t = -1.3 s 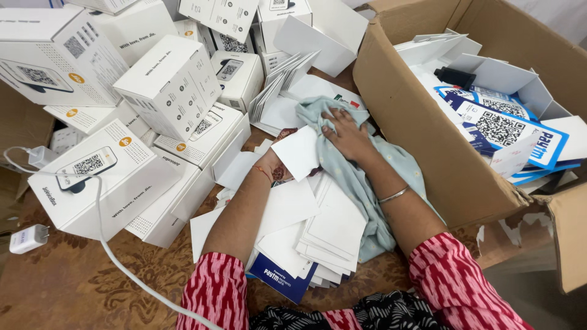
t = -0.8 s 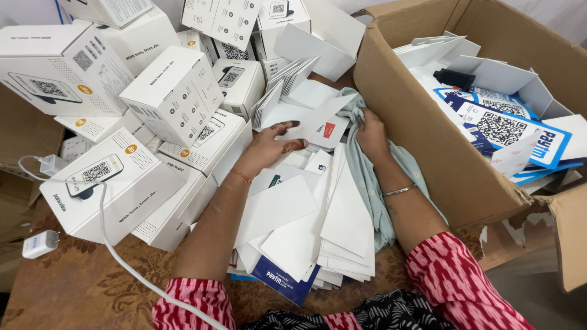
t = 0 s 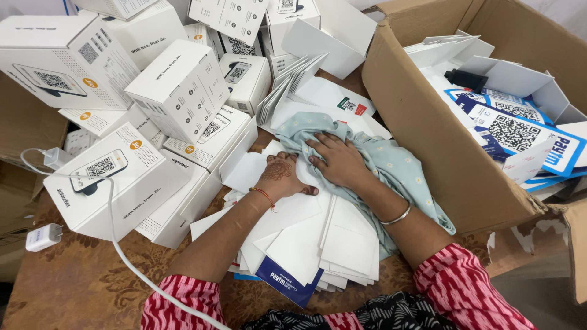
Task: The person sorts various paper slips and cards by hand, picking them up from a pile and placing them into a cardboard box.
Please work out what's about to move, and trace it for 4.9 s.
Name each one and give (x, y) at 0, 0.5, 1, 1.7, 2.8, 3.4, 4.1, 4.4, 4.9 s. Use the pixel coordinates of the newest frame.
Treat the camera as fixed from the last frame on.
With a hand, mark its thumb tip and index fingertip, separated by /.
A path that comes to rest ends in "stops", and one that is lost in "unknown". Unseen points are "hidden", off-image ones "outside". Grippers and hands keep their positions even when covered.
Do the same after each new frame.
light blue cloth: (376, 170) (382, 170) (381, 179) (396, 175) stops
long white slip with red label: (305, 172) (305, 170) (295, 147) (403, 40) (468, 112) hidden hidden hidden hidden
long plain white slip: (283, 214) (283, 214) (283, 214) (283, 214) (283, 214) (283, 214) (283, 214) (283, 214) (251, 219)
white slip with green and red QR label: (334, 99) (334, 99) (334, 99) (334, 99) (334, 99) (334, 99) (334, 99) (334, 99) (287, 133)
left hand: (317, 195)/(294, 156) (315, 191)/(290, 157) (281, 189)/(246, 150) (352, 101)/(344, 21) (447, 101)/(443, 98) (454, 96)/(449, 101) (469, 96)/(467, 72) (346, 122)/(343, 97) (274, 139)/(275, 125)
right hand: (313, 159)/(311, 139) (319, 160)/(316, 142) (351, 132)/(354, 111) (453, 60)/outside (464, 137)/(468, 91) (466, 164)/(453, 137) (461, 144)/(452, 130) (465, 131)/(440, 86) (287, 234)/(271, 194)

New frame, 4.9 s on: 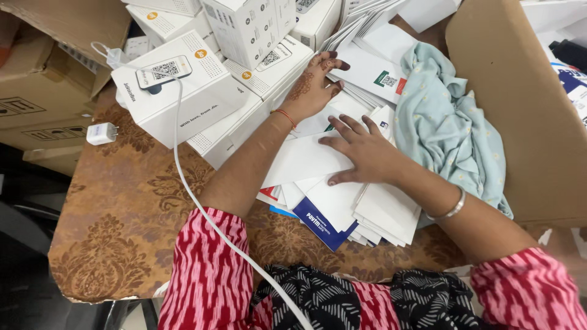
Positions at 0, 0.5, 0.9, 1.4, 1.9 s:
long plain white slip: (307, 159) (316, 138) (342, 132) (461, 79) (391, 56)
white slip with green and red QR label: (370, 73) (367, 69) (372, 72) (379, 120) (379, 120)
left hand: (340, 85)/(345, 70) (330, 72)/(334, 57) (329, 55)/(337, 38) (332, 65)/(334, 57) (321, 36)/(351, 25)
right hand: (332, 185)/(325, 142) (366, 151)/(363, 117) (388, 155)/(372, 117) (496, 131)/(529, 61) (441, 103)/(458, 50)

